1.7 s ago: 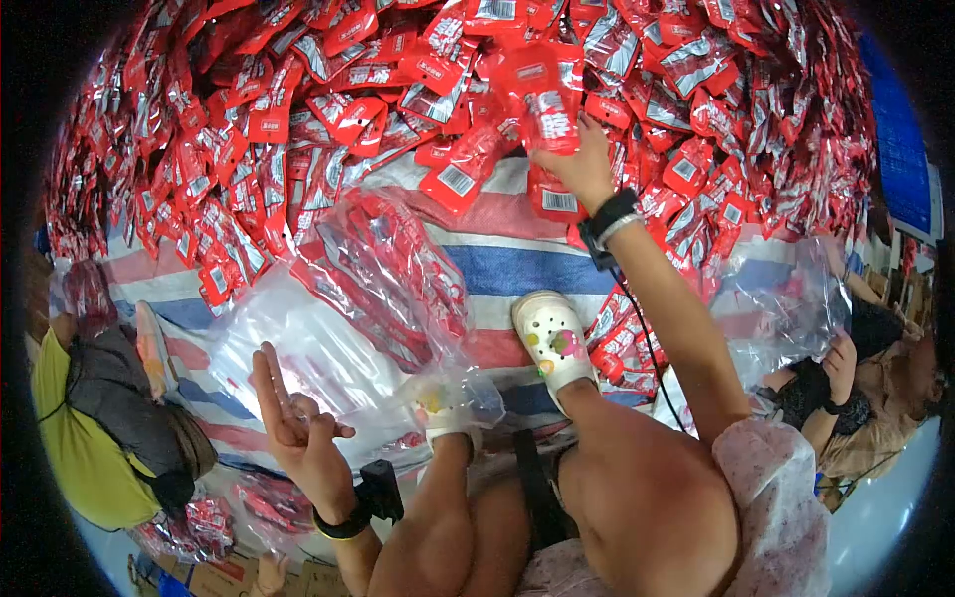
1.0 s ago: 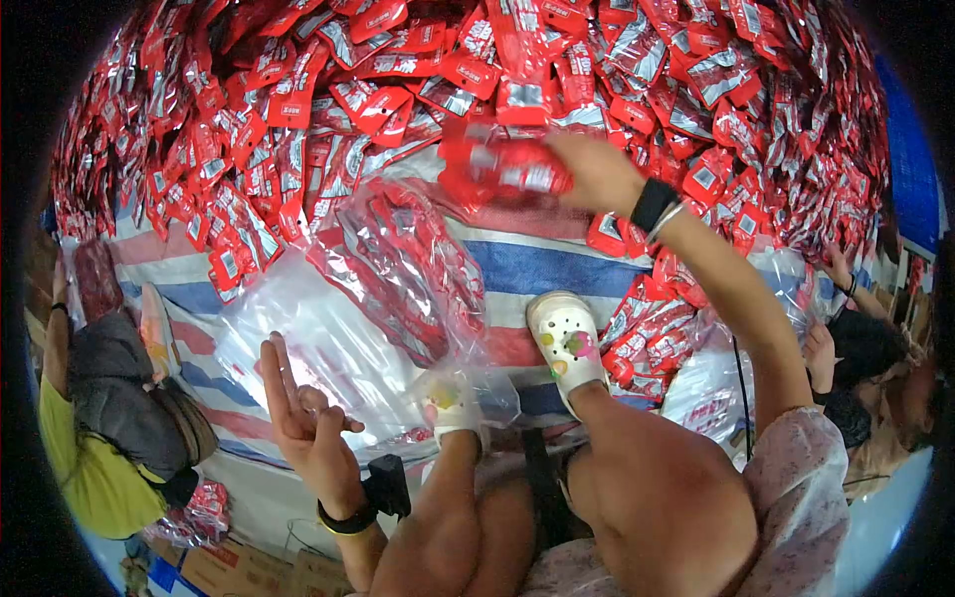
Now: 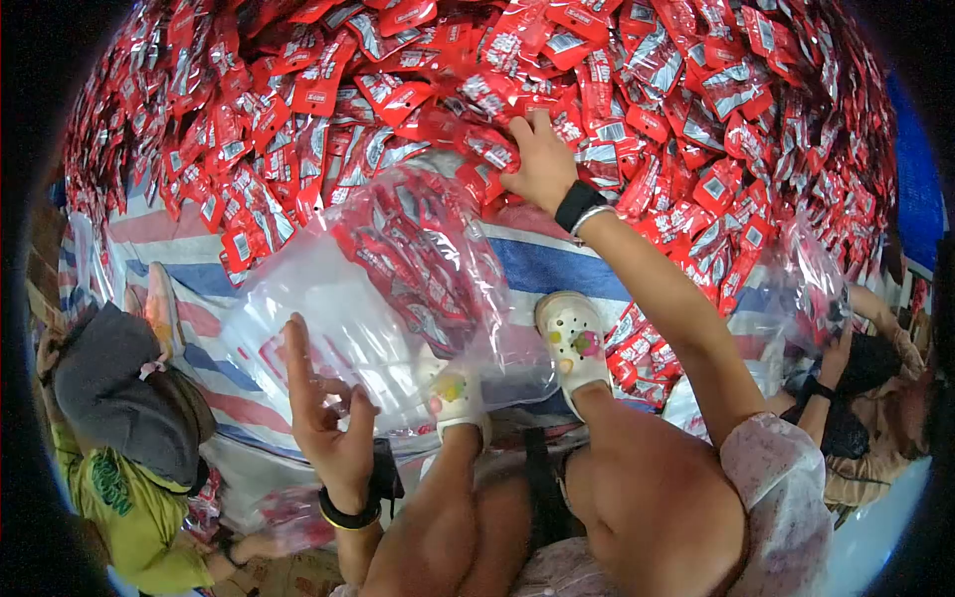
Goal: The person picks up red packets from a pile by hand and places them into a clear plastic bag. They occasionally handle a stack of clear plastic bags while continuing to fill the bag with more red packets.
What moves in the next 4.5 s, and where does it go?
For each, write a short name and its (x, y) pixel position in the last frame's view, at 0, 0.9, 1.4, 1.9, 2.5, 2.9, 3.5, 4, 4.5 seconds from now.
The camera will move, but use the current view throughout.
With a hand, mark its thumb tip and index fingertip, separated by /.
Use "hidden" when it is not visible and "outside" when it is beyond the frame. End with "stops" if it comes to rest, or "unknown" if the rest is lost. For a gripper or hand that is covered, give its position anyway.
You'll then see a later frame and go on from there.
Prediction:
clear plastic bag: (418, 291) (498, 274) (409, 301) (424, 280) (439, 280) (448, 283) (466, 285) (468, 284) (496, 288)
bunch of red packets: (475, 137) (484, 222) (420, 286) (441, 266) (454, 263) (464, 266) (483, 265) (483, 266) (518, 273)
bunch of red packets: hidden hidden (515, 169) (527, 203) (540, 205) (701, 211) (582, 256) (691, 288) (699, 253)
left hand: (356, 396)/(293, 330) (550, 436)/(533, 318) (345, 413)/(269, 348) (352, 408)/(272, 339) (357, 405)/(278, 338) (368, 407)/(291, 336) (383, 404)/(303, 328) (386, 403)/(304, 329) (457, 412)/(377, 311)
right hand: (506, 167)/(520, 125) (495, 303)/(487, 255) (537, 173)/(522, 120) (557, 230)/(560, 207) (582, 214)/(584, 182) (667, 237)/(674, 226) (606, 276)/(606, 239) (701, 319)/(715, 287) (707, 336)/(708, 279)

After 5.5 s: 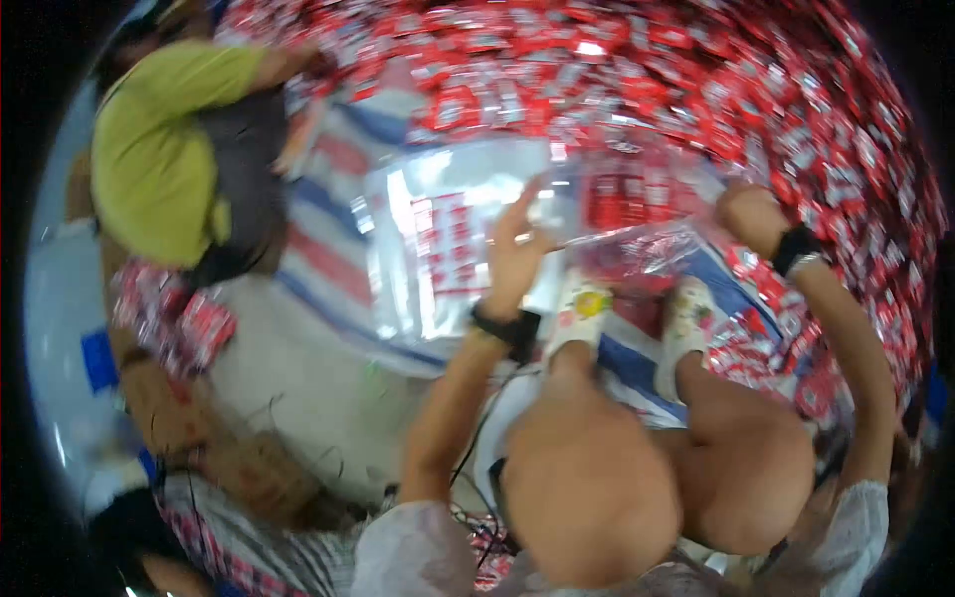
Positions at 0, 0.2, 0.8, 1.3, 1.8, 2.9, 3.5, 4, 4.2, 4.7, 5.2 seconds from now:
clear plastic bag: (630, 212) (603, 186) (376, 460) hidden hidden hidden hidden hidden hidden hidden hidden
bunch of red packets: (630, 194) (606, 185) (374, 456) hidden hidden hidden hidden hidden hidden hidden hidden
bunch of red packets: hidden hidden hidden hidden hidden (727, 251) (708, 261) (688, 257) (682, 257) (679, 249) (674, 265)
small bunch of red packets: hidden hidden hidden hidden (734, 290) (725, 377) (771, 326) (760, 249) (746, 258) (736, 254) (730, 248)
left hand: (550, 237)/(536, 177) (623, 251)/(583, 189) (385, 489)/(390, 477) (430, 452)/(429, 448) (718, 172)/(722, 152) (704, 252)/(736, 227) (690, 259)/(698, 237) (671, 272)/(667, 257) (668, 272)/(659, 258) (670, 260)/(657, 253) (670, 283)/(664, 251)
right hand: (710, 233)/(719, 220) (628, 203)/(648, 201) (612, 362)/(596, 325) (801, 311)/(812, 308) (731, 286)/(756, 280) (730, 401)/(744, 379) (789, 339)/(794, 315) (764, 286)/(781, 269) (748, 299)/(762, 277) (737, 291)/(758, 265) (727, 288)/(750, 260)

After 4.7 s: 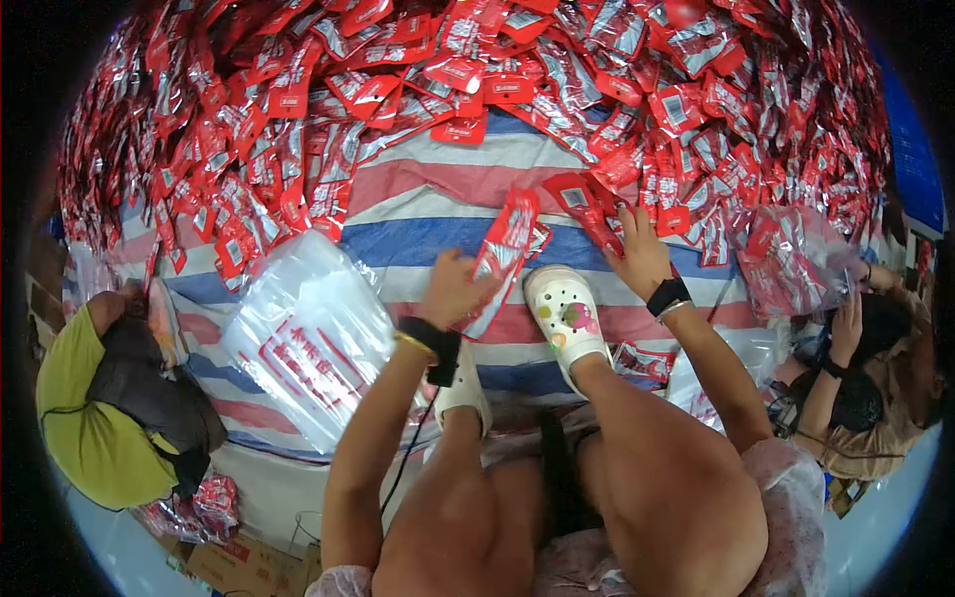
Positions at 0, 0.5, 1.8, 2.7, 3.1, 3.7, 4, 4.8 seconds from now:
clear plastic bag: (309, 340) (309, 340) (309, 340) (310, 341) (299, 338) (367, 278) (359, 222) (398, 201)
bunch of red packets: (504, 257) (512, 272) (429, 193) (484, 161) (387, 305) (522, 202) (496, 294) (444, 154)
small bunch of red packets: (588, 209) (576, 208) (447, 183) hidden hidden hidden hidden hidden
left hand: (497, 281)/(483, 275) (517, 294)/(492, 265) (459, 218)/(457, 225) (320, 384)/(326, 379) (356, 360)/(352, 358) (335, 361)/(340, 329) (421, 321)/(408, 242) (403, 320)/(313, 200)
right hand: (610, 250)/(622, 208) (594, 256)/(608, 208) (464, 232)/(472, 169) (522, 218)/(525, 148) (418, 351)/(390, 319) (511, 252)/(511, 202) (531, 332)/(502, 248) (645, 164)/(649, 156)

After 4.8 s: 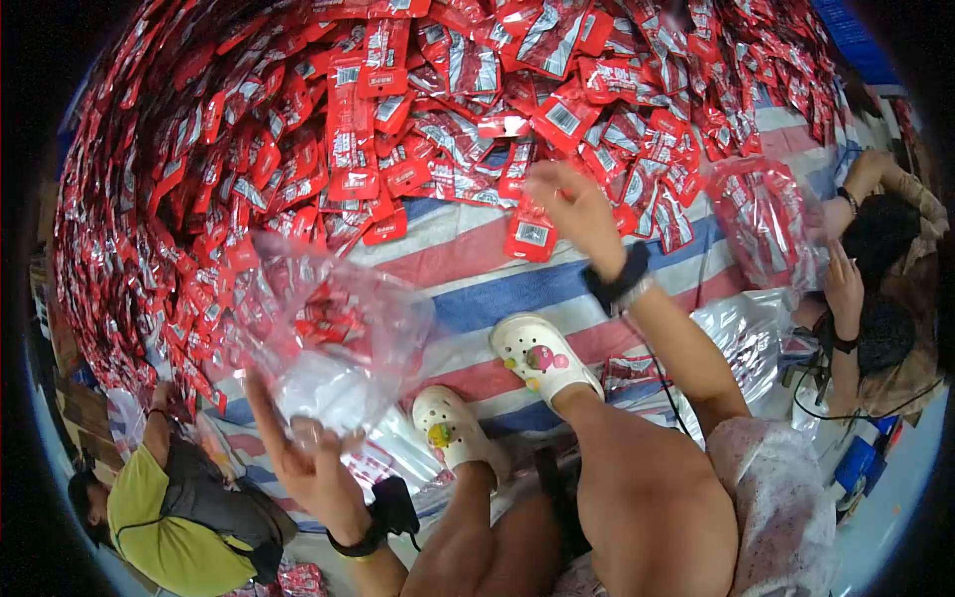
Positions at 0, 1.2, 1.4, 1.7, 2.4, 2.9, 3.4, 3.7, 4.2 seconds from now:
clear plastic bag: (331, 331) (351, 316) (441, 275) (398, 326) (405, 306) (416, 254) (394, 295) (394, 291) (370, 343)
bunch of red packets: (533, 224) (497, 367) (404, 239) (400, 313) (409, 303) hidden hidden hidden hidden
bunch of red packets: hidden (633, 205) (633, 205) (633, 205) (609, 191) (422, 242) (389, 265) (395, 259) hidden
bunch of red packets: hidden hidden hidden hidden hidden hidden (540, 37) (461, 27) (584, 221)
left hand: (333, 434)/(253, 378) (443, 445)/(398, 370) (481, 454)/(458, 376) (382, 445)/(310, 393) (399, 429)/(321, 371) (459, 429)/(398, 355) (372, 440)/(309, 385) (372, 437)/(303, 374) (334, 466)/(263, 427)
right hand: (524, 208)/(534, 192) (524, 379)/(484, 306) (420, 328)/(419, 293) (624, 345)/(625, 322) (597, 199)/(610, 177) (417, 312)/(410, 267) (573, 12)/(568, 41) (481, 6)/(486, 16) (612, 262)/(623, 243)

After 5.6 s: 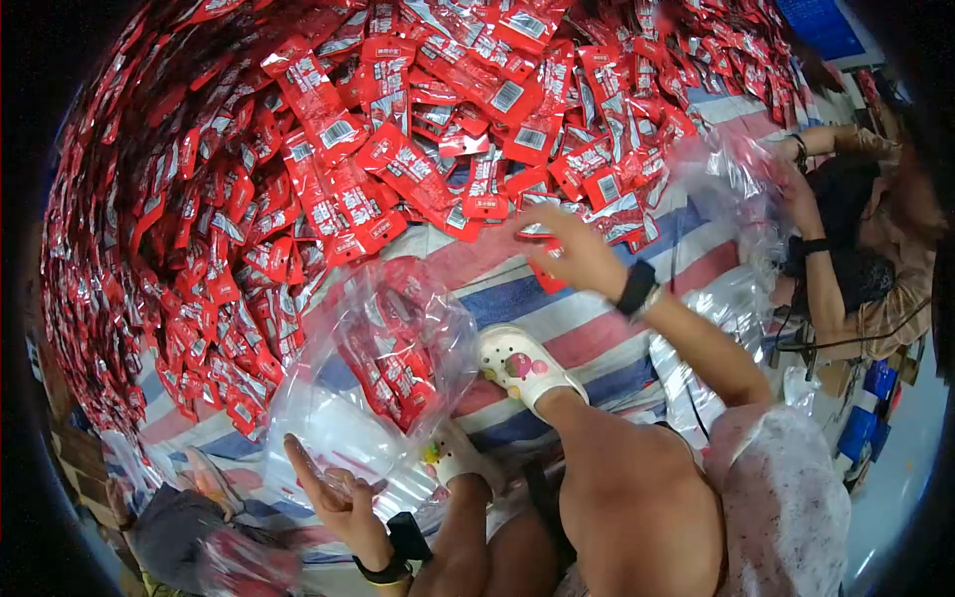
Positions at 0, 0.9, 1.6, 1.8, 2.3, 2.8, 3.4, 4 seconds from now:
clear plastic bag: (385, 355) (389, 349) (402, 335) (365, 337) (346, 356) (337, 371) (344, 365) (354, 361)
bunch of red packets: (540, 239) (559, 245) (488, 364) (372, 357) (349, 368) hidden hidden hidden
bunch of red packets: hidden hidden hidden (390, 179) (434, 151) (427, 211) (348, 374) (360, 358)
bunch of red packets: hidden hidden hidden hidden hidden hidden (405, 91) (561, 181)
left hand: (363, 480)/(290, 440) (371, 468)/(292, 425) (458, 464)/(399, 388) (398, 466)/(328, 408) (338, 467)/(279, 435) (361, 478)/(294, 428) (349, 478)/(283, 435) (357, 480)/(289, 439)
right hand: (532, 264)/(522, 235) (547, 253)/(565, 212) (425, 369)/(413, 317) (379, 399)/(362, 354) (400, 160)/(417, 147) (420, 259)/(413, 233) (384, 124)/(414, 57) (577, 139)/(570, 143)

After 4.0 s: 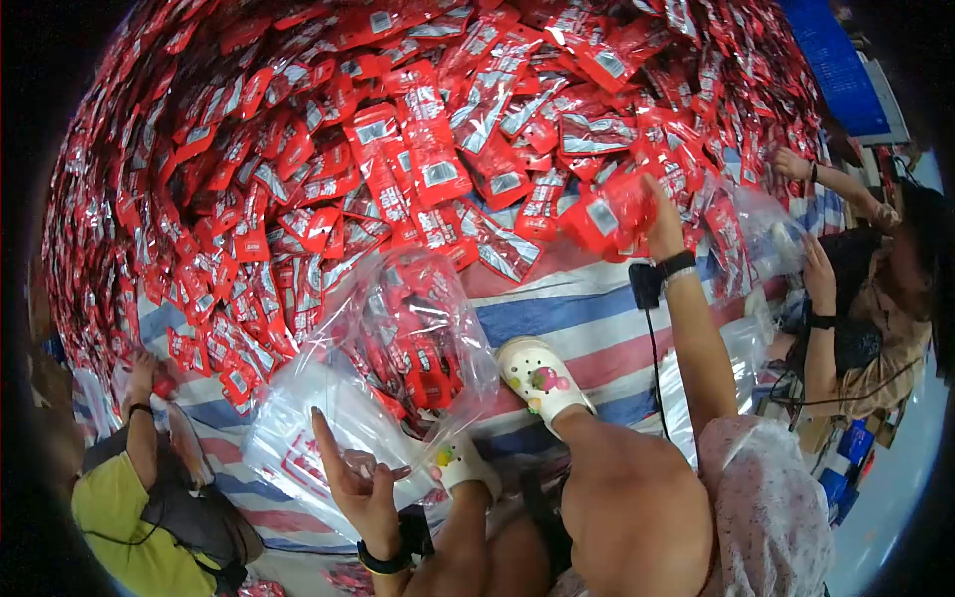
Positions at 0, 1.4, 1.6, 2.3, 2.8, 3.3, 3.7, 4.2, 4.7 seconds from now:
clear plastic bag: (406, 346) (397, 350) (387, 380) outside hidden hidden hidden hidden hidden
bunch of red packets: (615, 213) (425, 365) (381, 379) outside hidden hidden hidden hidden hidden
red packet: hidden hidden hidden hidden hidden hidden (381, 296) (485, 352) (485, 352)
small bunch of red packets: hidden hidden hidden hidden hidden hidden (304, 290) (377, 341) (384, 342)
small bunch of red packets: hidden hidden hidden hidden hidden hidden (458, 261) (545, 264) (562, 300)
left hand: (387, 470)/(317, 418) (413, 462)/(378, 407) (362, 468)/(347, 439) outside outside (259, 355)/(221, 362) (363, 308)/(327, 288) (387, 371)/(375, 365) (398, 379)/(384, 366)
right hand: (639, 180)/(629, 181) (424, 396)/(398, 329) (486, 373)/(449, 338) (348, 540)/(326, 542) (452, 340)/(447, 326) (434, 219)/(479, 157) (513, 292)/(472, 267) (590, 274)/(585, 255) (607, 301)/(605, 277)

